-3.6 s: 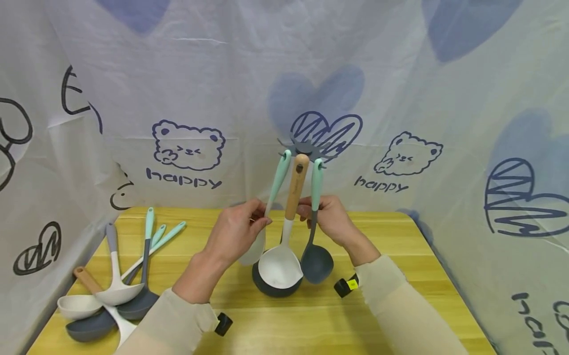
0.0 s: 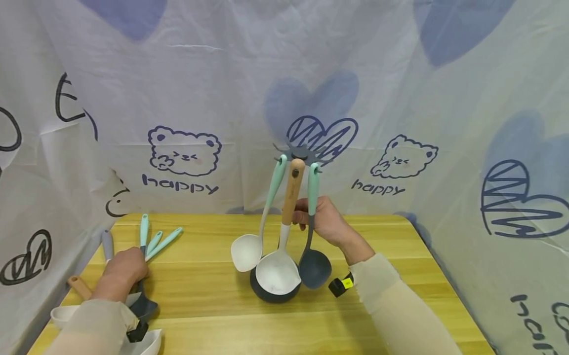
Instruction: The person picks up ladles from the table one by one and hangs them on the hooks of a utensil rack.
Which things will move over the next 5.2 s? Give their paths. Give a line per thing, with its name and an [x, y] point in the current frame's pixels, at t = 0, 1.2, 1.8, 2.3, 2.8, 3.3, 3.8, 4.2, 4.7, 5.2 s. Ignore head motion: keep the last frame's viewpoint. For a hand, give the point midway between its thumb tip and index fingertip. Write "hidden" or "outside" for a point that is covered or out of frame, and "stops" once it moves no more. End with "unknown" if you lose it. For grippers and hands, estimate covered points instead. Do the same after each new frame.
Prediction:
dark ladle with mint handle: hidden [152, 249] [201, 220] [227, 212] [236, 201] [238, 202] [240, 205] [246, 204] [255, 205] [258, 207]

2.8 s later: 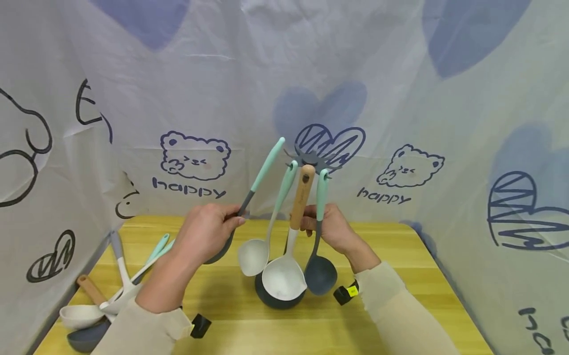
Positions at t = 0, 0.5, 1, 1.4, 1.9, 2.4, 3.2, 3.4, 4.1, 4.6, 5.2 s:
dark ladle with mint handle: [245, 204] [248, 205] [249, 208] [255, 208] [263, 209] [266, 211] stops
left hand: [245, 215] [248, 217] [250, 215] [254, 214] [263, 218] [266, 225] [247, 233] [242, 239] [239, 241] [240, 244] [243, 244]
right hand: [291, 217] [292, 218] [293, 219] [293, 219] [292, 218] [293, 217] [293, 216] [293, 216] [290, 214] [288, 213] [306, 202]

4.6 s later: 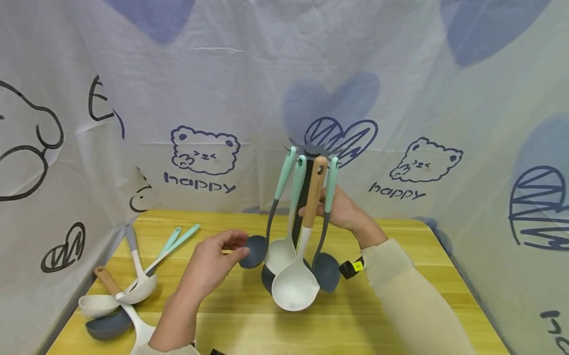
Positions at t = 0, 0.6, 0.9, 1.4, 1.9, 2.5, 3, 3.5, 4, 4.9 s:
dark ladle with mint handle: [273, 209] [274, 210] [274, 210] [273, 211] [274, 213] [278, 217] [285, 223] stops
white ladle with wooden handle: [306, 232] [306, 232] [306, 232] [306, 232] [306, 232] [306, 232] [306, 232] [306, 232] [331, 225] [329, 226]
left hand: [249, 239] [252, 239] [258, 232] [269, 225] [271, 227] [276, 234] [279, 240] [282, 240] [282, 237] [257, 245]
right hand: [297, 209] [315, 198] [325, 204] [304, 218] [298, 217] [297, 215] [301, 213] [304, 211] [327, 200] [325, 204]

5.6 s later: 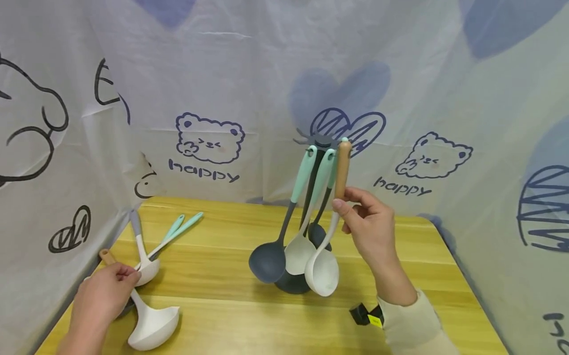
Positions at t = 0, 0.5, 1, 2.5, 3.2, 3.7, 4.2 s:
white ladle with gray handle: [141, 248] [141, 248] [141, 248] [143, 249] [146, 230] [167, 208] [205, 201]
white ladle with wooden handle: [336, 216] [334, 216] [334, 216] [339, 220] [343, 222] stops
left hand: [144, 270] [137, 290] [124, 280] [150, 249] [153, 227] [177, 208] [212, 206]

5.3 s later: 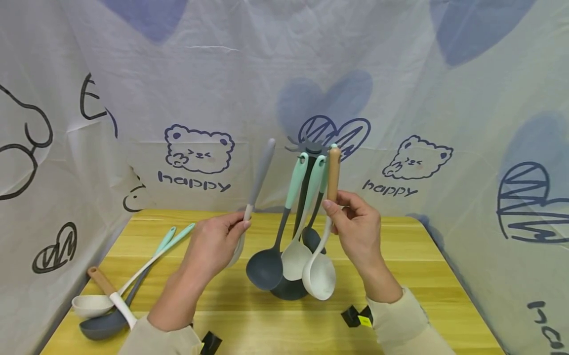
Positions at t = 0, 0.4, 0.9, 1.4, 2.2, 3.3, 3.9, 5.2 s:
white ladle with gray handle: [249, 210] [252, 209] [254, 207] [256, 207] [263, 207] [274, 205] [279, 205] [287, 207]
left hand: [251, 216] [253, 215] [255, 214] [256, 214] [263, 216] [273, 214] [277, 217] [263, 223]
right hand: [322, 199] [322, 198] [322, 199] [322, 199] [322, 200] [322, 200] [321, 200] [334, 188]

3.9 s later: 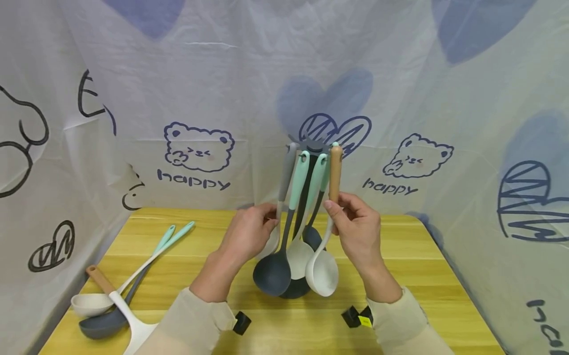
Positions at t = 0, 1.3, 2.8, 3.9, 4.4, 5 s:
dark utensil rack with hooks: [299, 221] [299, 221] [303, 205] [303, 221] [301, 226] [299, 233]
left hand: [277, 215] [264, 222] [290, 229] [273, 229] stops
right hand: [322, 199] [336, 187] [303, 198] [304, 207] [302, 211] [296, 216]

